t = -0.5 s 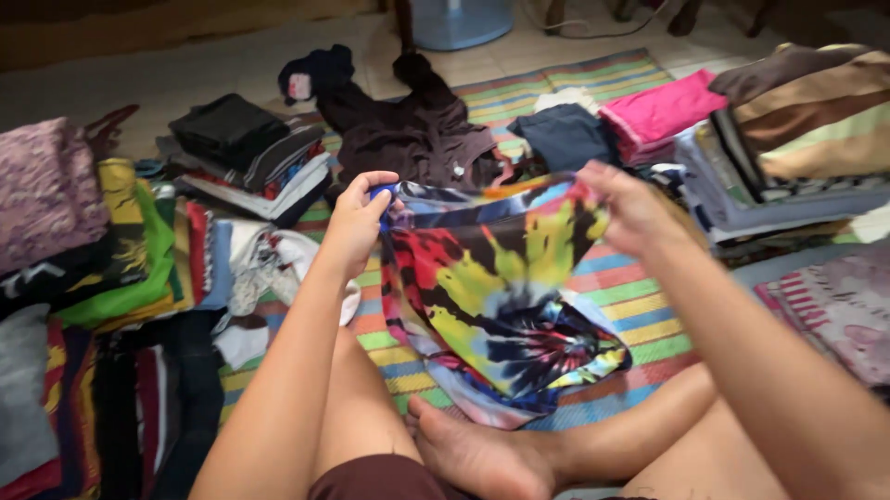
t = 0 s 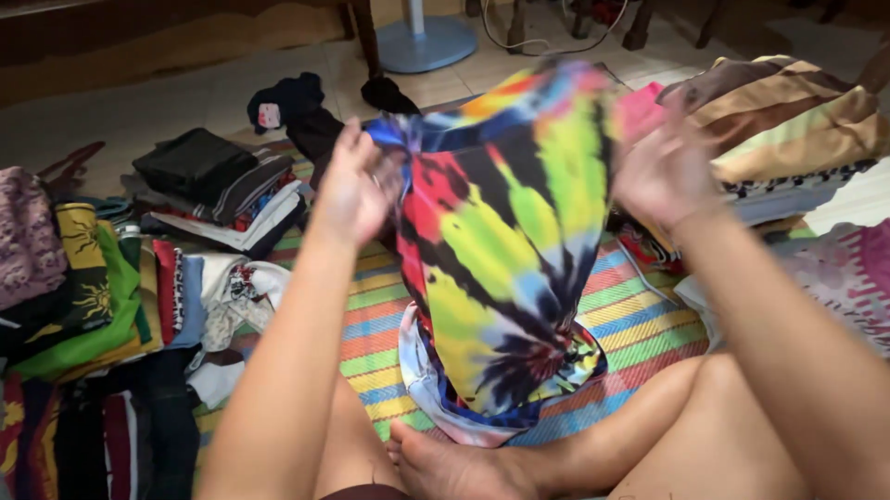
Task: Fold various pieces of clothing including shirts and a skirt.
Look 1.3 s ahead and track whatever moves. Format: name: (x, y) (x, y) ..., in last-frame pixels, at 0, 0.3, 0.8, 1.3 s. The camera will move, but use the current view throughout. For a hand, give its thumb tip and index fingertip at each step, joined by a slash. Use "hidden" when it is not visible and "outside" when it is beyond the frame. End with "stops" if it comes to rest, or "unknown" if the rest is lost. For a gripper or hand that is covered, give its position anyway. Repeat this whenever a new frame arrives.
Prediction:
colorful tie-dye garment: (501, 264) (488, 336) (497, 329) (472, 300)
left hand: (369, 144)/(379, 134) (420, 311)/(418, 312) (383, 269)/(387, 278) (367, 229)/(369, 200)
right hand: (655, 105)/(626, 99) (531, 311)/(531, 314) (576, 250)/(567, 260) (571, 258)/(591, 275)

